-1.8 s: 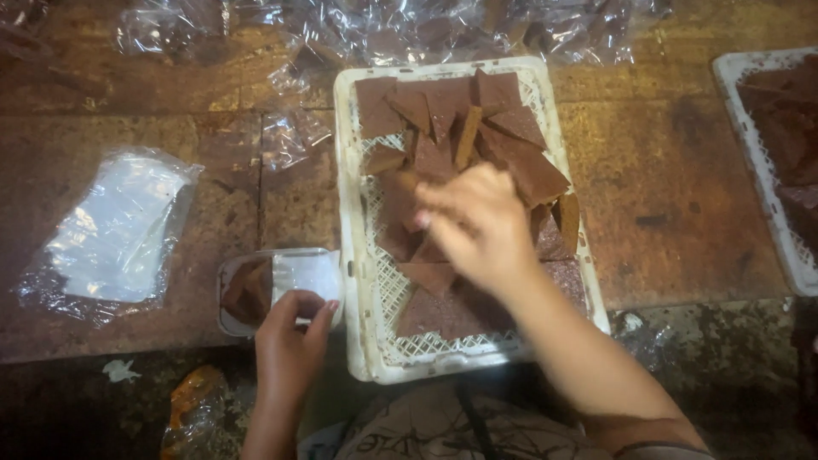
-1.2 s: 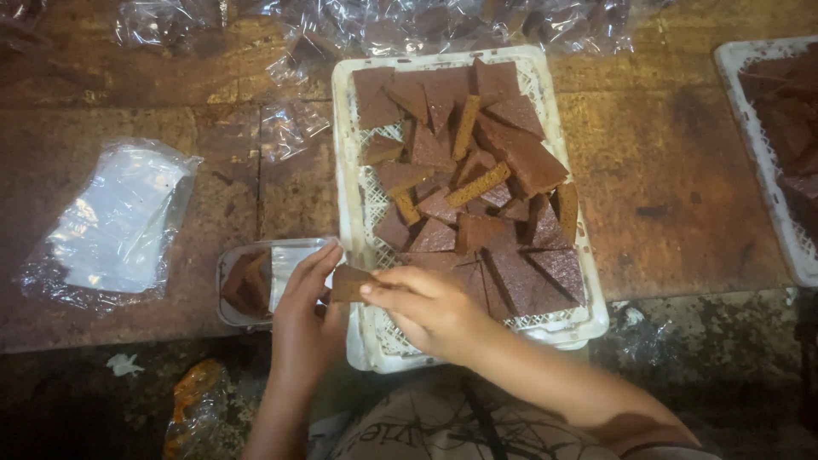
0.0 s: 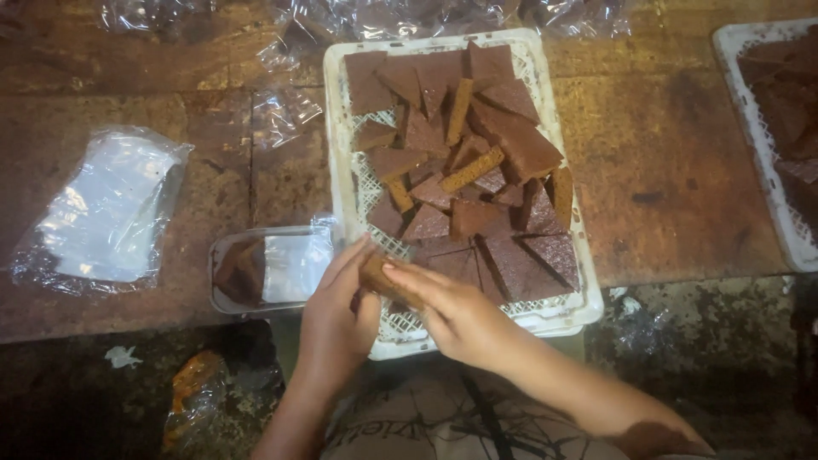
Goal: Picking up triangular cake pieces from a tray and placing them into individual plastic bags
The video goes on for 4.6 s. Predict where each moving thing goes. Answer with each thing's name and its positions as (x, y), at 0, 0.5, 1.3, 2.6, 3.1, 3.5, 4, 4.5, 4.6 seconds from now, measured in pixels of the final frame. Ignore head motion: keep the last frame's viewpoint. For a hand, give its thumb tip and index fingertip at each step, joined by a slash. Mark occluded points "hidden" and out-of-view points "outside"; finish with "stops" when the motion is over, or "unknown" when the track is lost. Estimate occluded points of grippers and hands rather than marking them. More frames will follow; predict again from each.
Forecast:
brown cake piece: (387, 279) (411, 295) hidden hidden hidden hidden hidden hidden hidden
brown cake piece: (476, 217) (476, 217) (381, 264) hidden hidden hidden hidden hidden hidden
brown cake piece: (473, 169) (473, 169) (473, 169) hidden (434, 53) hidden hidden hidden hidden
small clear plastic bag: (343, 243) (387, 280) hidden hidden hidden hidden hidden hidden hidden
small clear plastic bag: hidden hidden hidden (362, 260) (456, 113) hidden hidden hidden hidden
left hand: (362, 296)/(372, 246) (372, 311)/(401, 300) (356, 287)/(368, 242) (376, 304)/(390, 250) unknown
right hand: (424, 306)/(388, 270) (427, 299)/(402, 300) (419, 286)/(387, 260) (410, 294)/(385, 276) (567, 232)/(568, 207) (611, 262)/(655, 222) (550, 233)/(555, 205) (446, 217)/(422, 188) (443, 215)/(422, 186)

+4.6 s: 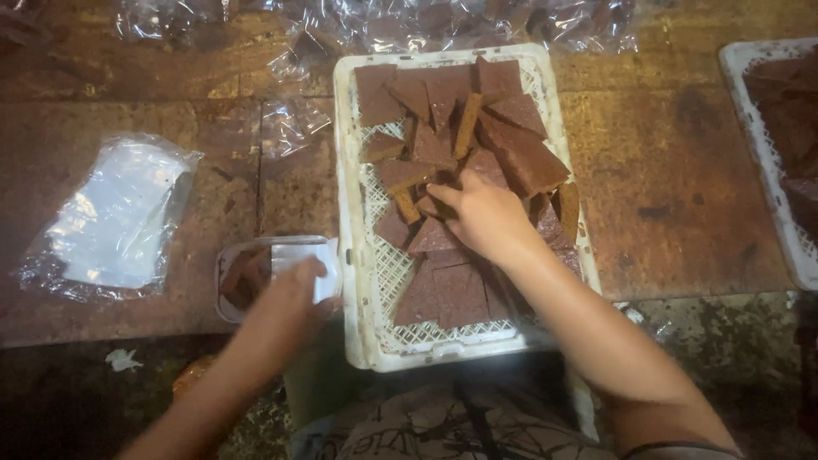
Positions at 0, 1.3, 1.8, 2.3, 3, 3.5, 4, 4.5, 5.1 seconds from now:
brown cake piece: (437, 204) (405, 276) hidden hidden hidden hidden hidden hidden hidden
brown cake piece: (431, 238) (431, 238) (420, 260) (383, 277) (408, 225) hidden hidden hidden hidden
brown cake piece: (418, 298) (418, 298) (418, 298) (418, 298) (418, 298) (403, 275) hidden hidden hidden
brown cake piece: hidden hidden hidden hidden hidden (459, 244) (459, 244) (443, 246) (397, 264)
small clear plastic bag: (307, 268) (395, 270) hidden hidden hidden hidden hidden hidden hidden
small clear plastic bag: hidden hidden (306, 267) (347, 261) (404, 186) hidden hidden hidden hidden
small clear plastic bag: hidden hidden hidden hidden hidden (308, 264) (385, 272) hidden hidden
small clear plastic bag: hidden hidden hidden hidden hidden hidden hidden (306, 268) (323, 241)
left hand: (329, 297)/(324, 276) (370, 296)/(377, 269) (320, 289)/(312, 279) (340, 285)/(349, 274) (345, 287)/(340, 271) (328, 283)/(320, 276) (392, 315)/(413, 285) (336, 291)/(333, 283) (371, 289)/(376, 243)
right hand: (453, 226)/(432, 197) (436, 282)/(424, 288) (439, 282)/(440, 278) (419, 297)/(393, 282) (450, 263)/(415, 209) (416, 297)/(405, 269) (411, 292)/(418, 311) (472, 273)/(436, 231) (434, 303)/(402, 273)

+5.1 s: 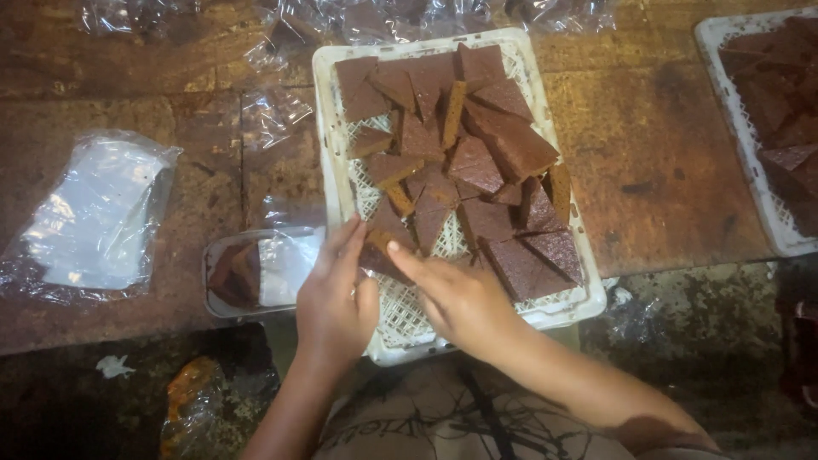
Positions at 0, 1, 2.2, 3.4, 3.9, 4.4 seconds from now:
brown cake piece: (399, 199) (399, 199) (399, 199) (408, 203) (418, 251) hidden
small clear plastic bag: hidden hidden hidden (291, 266) (409, 229) hidden
left hand: (358, 276)/(362, 230) (325, 285)/(323, 273) (326, 280)/(313, 268) (317, 273)/(310, 270) (411, 304)/(421, 253) (307, 305)/(313, 312)
right hand: (422, 287)/(389, 258) (424, 313)/(427, 294) (455, 288)/(453, 260) (413, 213)/(415, 199) (412, 262)/(426, 262) (388, 244)/(398, 185)

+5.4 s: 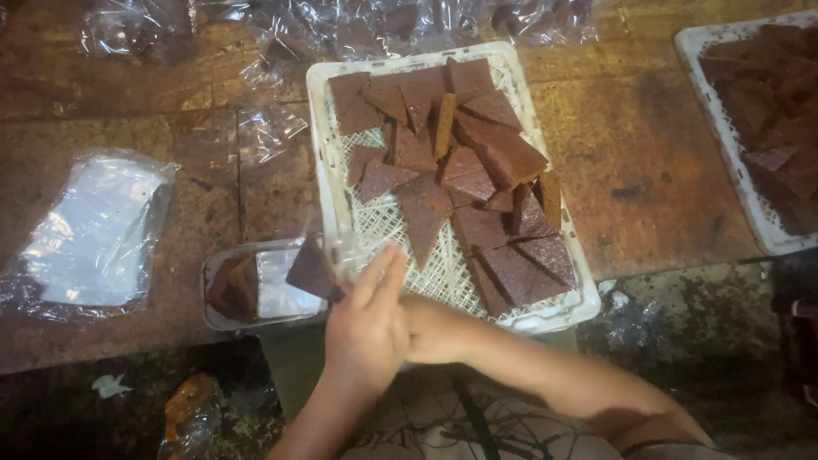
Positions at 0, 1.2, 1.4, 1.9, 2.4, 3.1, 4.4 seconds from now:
brown cake piece: (382, 179) (351, 201) (267, 202) (267, 202) (267, 202) (262, 211) hidden
brown cake piece: (363, 161) (363, 161) (361, 159) (361, 223) (343, 254) hidden hidden
left hand: (385, 306)/(396, 255) (295, 310)/(304, 270) (283, 311)/(293, 274) (288, 311)/(300, 277) (317, 314)/(329, 260) (289, 222)/(250, 209) (299, 299)/(300, 294)
right hand: (373, 322)/(371, 335) (359, 240)/(336, 223) (344, 204)/(336, 156) (376, 233)/(349, 202) (368, 252)/(338, 238) (485, 192)/(511, 134) (413, 384)/(372, 355)

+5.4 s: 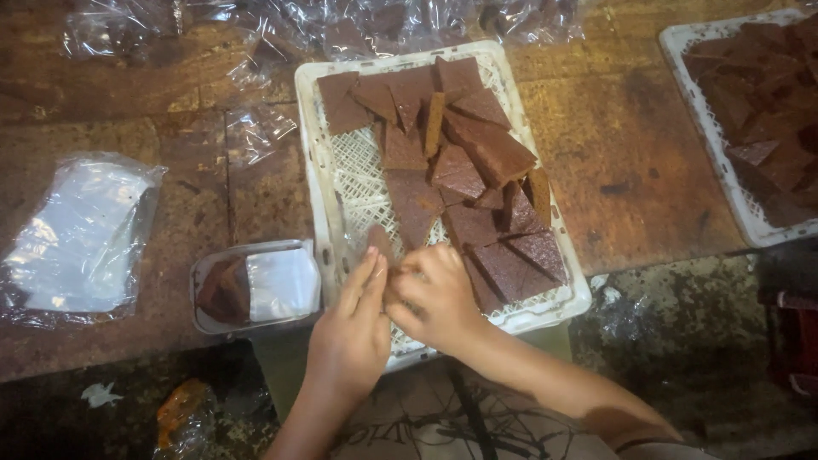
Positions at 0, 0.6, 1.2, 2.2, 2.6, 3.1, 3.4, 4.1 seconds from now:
brown cake piece: (380, 245) (402, 167) hidden hidden hidden hidden hidden hidden
brown cake piece: (403, 149) (403, 149) (403, 149) (385, 167) (413, 240) (401, 287) (377, 299) hidden
small clear plastic bag: (368, 240) (368, 121) hidden hidden hidden hidden hidden hidden
small clear plastic bag: hidden hidden hidden (284, 272) (285, 267) (313, 232) (343, 255) hidden
left hand: (373, 312)/(378, 263) (312, 285)/(310, 282) (319, 311)/(339, 267) (302, 301)/(307, 295) (304, 299)/(319, 267) (346, 312)/(347, 253) (368, 304)/(368, 249) (306, 290)/(314, 313)
right hand: (398, 296)/(399, 298) (432, 250)/(395, 219) (388, 276)/(367, 262) (385, 190)/(398, 178) (443, 240)/(446, 247) (418, 288)/(408, 279) (393, 318)/(367, 303) (413, 280)/(398, 245)

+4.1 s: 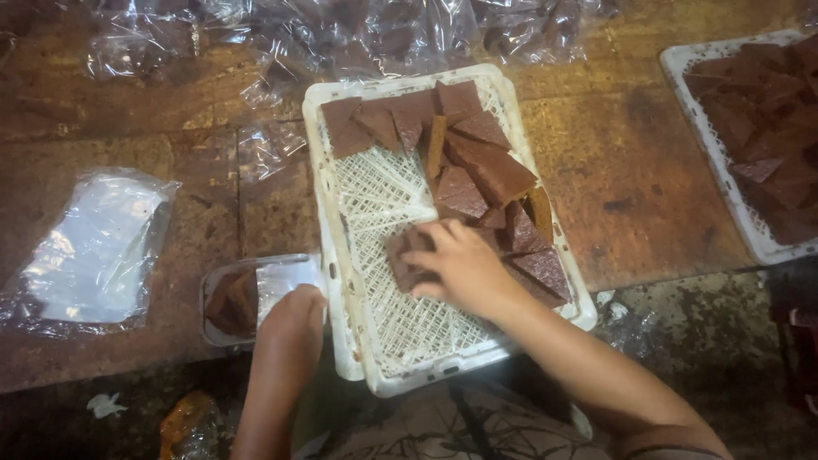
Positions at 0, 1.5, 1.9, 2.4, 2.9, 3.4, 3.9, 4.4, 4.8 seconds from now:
brown cake piece: (403, 259) (403, 259) (403, 259) (415, 268) (422, 273) (422, 266) (422, 266) (397, 270) (409, 244)
brown cake piece: (424, 243) (449, 310) (381, 308) (374, 239) hidden hidden hidden hidden hidden
brown cake piece: hidden hidden hidden hidden hidden (447, 200) (373, 278) hidden hidden
small clear plastic bag: hidden (294, 281) (348, 273) (355, 208) hidden hidden hidden hidden hidden
small clear plastic bag: hidden hidden hidden hidden (291, 284) (292, 287) (370, 273) hidden hidden
left hand: (313, 301)/(319, 324) (310, 315)/(320, 303) (365, 319)/(373, 272) (328, 301)/(338, 310) (311, 313)/(318, 309) (320, 320)/(335, 280) (394, 336)/(418, 298) (320, 310)/(317, 311) (321, 307)/(315, 304)
right hand: (417, 292)/(403, 258) (447, 335)/(436, 315) (412, 326)/(377, 296) (433, 271)/(383, 248) (427, 283)/(416, 248) (455, 223)/(467, 202) (421, 300)/(399, 303) (421, 299)/(373, 284) (432, 261)/(408, 233)

